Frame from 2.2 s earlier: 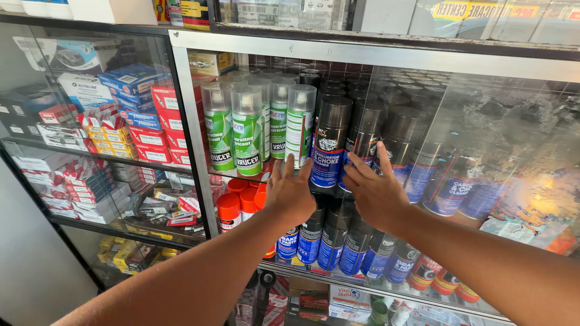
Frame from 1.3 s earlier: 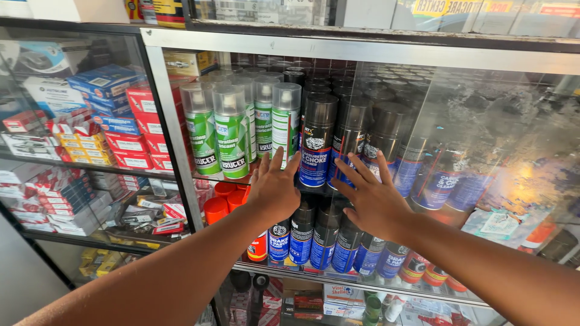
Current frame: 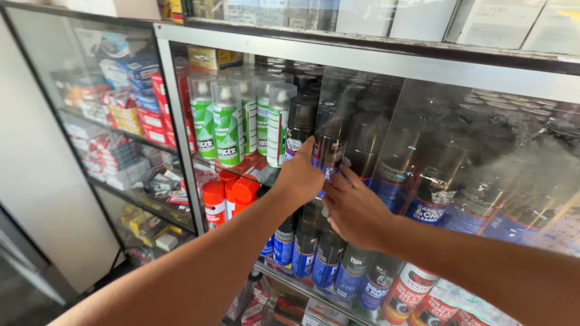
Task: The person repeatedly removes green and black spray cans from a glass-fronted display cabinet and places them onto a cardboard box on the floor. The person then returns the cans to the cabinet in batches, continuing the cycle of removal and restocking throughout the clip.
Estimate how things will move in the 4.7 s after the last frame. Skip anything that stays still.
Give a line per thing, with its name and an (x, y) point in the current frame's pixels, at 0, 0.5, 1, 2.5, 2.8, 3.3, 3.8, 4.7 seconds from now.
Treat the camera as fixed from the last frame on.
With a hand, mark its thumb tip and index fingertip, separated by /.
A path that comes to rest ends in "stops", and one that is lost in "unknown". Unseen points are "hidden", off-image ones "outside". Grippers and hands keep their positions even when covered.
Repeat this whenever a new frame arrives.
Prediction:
sliding glass cabinet door: (421, 199) (436, 209) (427, 203) (414, 210) stops
green Kruger spray can 1: (204, 118) (204, 118) (204, 118) (210, 124) (225, 126) (228, 130) (181, 160) outside
green Kruger spray can 2: (227, 123) (227, 123) (227, 123) (232, 133) (243, 137) (244, 137) (217, 167) outside
left hand: (312, 171)/(308, 136) (336, 176)/(323, 152) (323, 183)/(327, 152) (214, 148)/(200, 135) (224, 149)/(203, 132) (232, 137)/(210, 123) (191, 174)/(159, 148) outside
right hand: (332, 223)/(330, 198) (345, 223)/(341, 196) (338, 222)/(350, 206) (216, 151)/(250, 138) (228, 156)/(261, 140) (225, 144)/(262, 131) (203, 172)/(228, 150) outside/(118, 318)

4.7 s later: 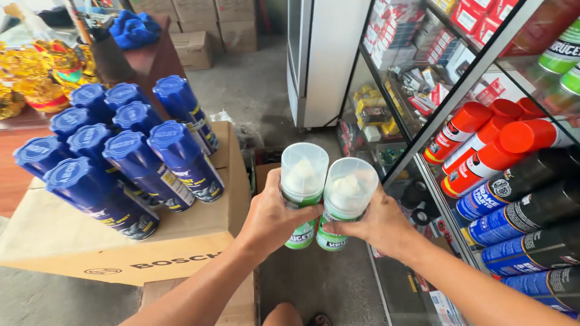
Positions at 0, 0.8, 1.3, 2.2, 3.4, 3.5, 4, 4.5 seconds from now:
green Kruger spray can 1: (302, 195) (65, 315) (133, 288) (149, 273) hidden hidden hidden hidden
green Kruger spray can 2: (343, 203) (176, 299) (183, 272) (181, 265) hidden hidden hidden hidden
left hand: (320, 211)/(293, 174) (133, 319)/(123, 269) (164, 292)/(140, 266) (182, 281)/(173, 287) outside outside outside outside
right hand: (327, 227)/(346, 179) outside/(190, 273) (175, 295)/(188, 254) (191, 284)/(212, 243) outside outside outside outside

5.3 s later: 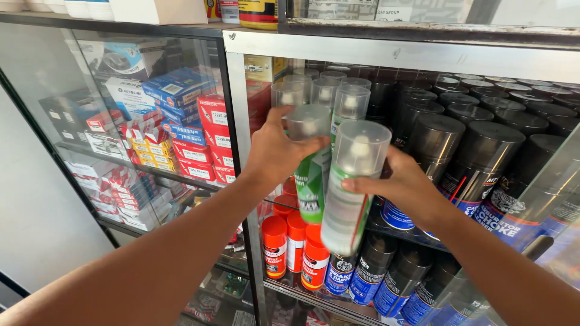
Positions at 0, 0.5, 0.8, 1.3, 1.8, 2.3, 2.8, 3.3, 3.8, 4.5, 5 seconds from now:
green Kruger spray can 3: (353, 188) (376, 218) (413, 229) (435, 236) (423, 232) (431, 227) (435, 227) (431, 231) (428, 233) (438, 233) (442, 233)
green Kruger spray can 4: (311, 163) (387, 194) (431, 189) (456, 196) (445, 192) (458, 189) (463, 190) (457, 194) (457, 195) (471, 199) (474, 197)
green Kruger spray can 5: (349, 109) (349, 109) (347, 128) (346, 128) (347, 131) (349, 133) (351, 135) (350, 137) (349, 137) (359, 138) (347, 133)
left hand: (323, 143)/(285, 111) (370, 125)/(374, 126) (363, 102)/(328, 84) (369, 109)/(334, 78) (370, 108)/(341, 83) (375, 114)/(342, 80) (374, 118)/(345, 87) (375, 116)/(345, 85) (377, 118)/(344, 83) (384, 128)/(349, 89) (373, 118)/(331, 102)
right hand: (349, 186)/(352, 152) (391, 202)/(368, 169) (401, 244)/(417, 173) (415, 264)/(430, 191) (401, 260)/(419, 190) (408, 250)/(432, 183) (411, 248)/(437, 182) (405, 251)/(430, 184) (405, 251)/(430, 187) (415, 250)/(440, 193) (418, 252)/(443, 193)

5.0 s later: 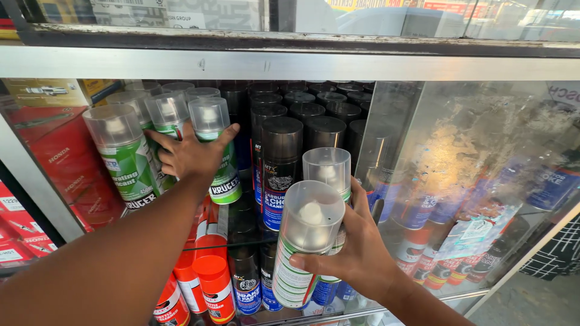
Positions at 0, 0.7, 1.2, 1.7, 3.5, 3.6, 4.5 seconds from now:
green Kruger spray can 3: (304, 245) (311, 248) outside hidden hidden hidden hidden
green Kruger spray can 4: (328, 195) (327, 197) (336, 238) hidden hidden hidden hidden
green Kruger spray can 5: (217, 150) (219, 159) (218, 241) hidden hidden hidden hidden
left hand: (238, 131)/(191, 120) (239, 142)/(194, 135) (234, 206)/(184, 200) unknown
right hand: (295, 265)/(306, 197) (294, 270)/(303, 199) (301, 303)/(281, 224) outside outside unknown

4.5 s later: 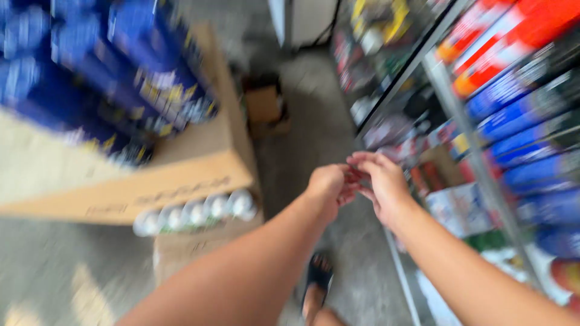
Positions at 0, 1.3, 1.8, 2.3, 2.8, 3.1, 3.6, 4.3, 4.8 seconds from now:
green Kruger spray can 6: hidden outside outside outside outside outside outside outside (575, 31)
left hand: (347, 168)/(357, 172) outside outside outside outside outside outside outside outside
right hand: (362, 166)/(357, 158) outside outside outside outside outside outside outside outside

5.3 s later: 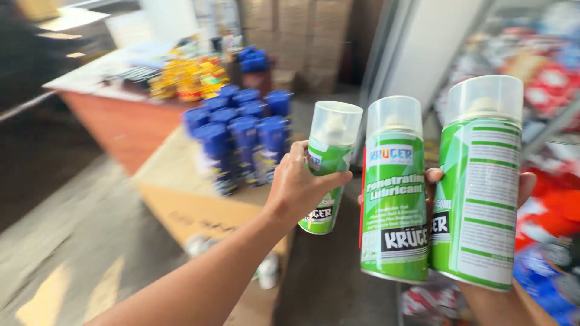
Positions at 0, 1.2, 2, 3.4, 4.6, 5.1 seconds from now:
green Kruger spray can 6: (394, 190) (217, 256) (191, 261) (198, 267) hidden hidden
green Kruger spray can 7: (478, 183) (241, 248) (214, 259) (214, 271) hidden hidden
green Kruger spray can 8: (327, 168) (174, 245) (160, 267) (160, 267) hidden hidden
left hand: (348, 176)/(314, 146) (193, 247)/(178, 233) (198, 275)/(190, 253) (243, 276)/(249, 277) outside outside
right hand: (518, 182)/(445, 175) (258, 243)/(234, 243) (208, 268)/(212, 255) (245, 281)/(250, 282) outside outside

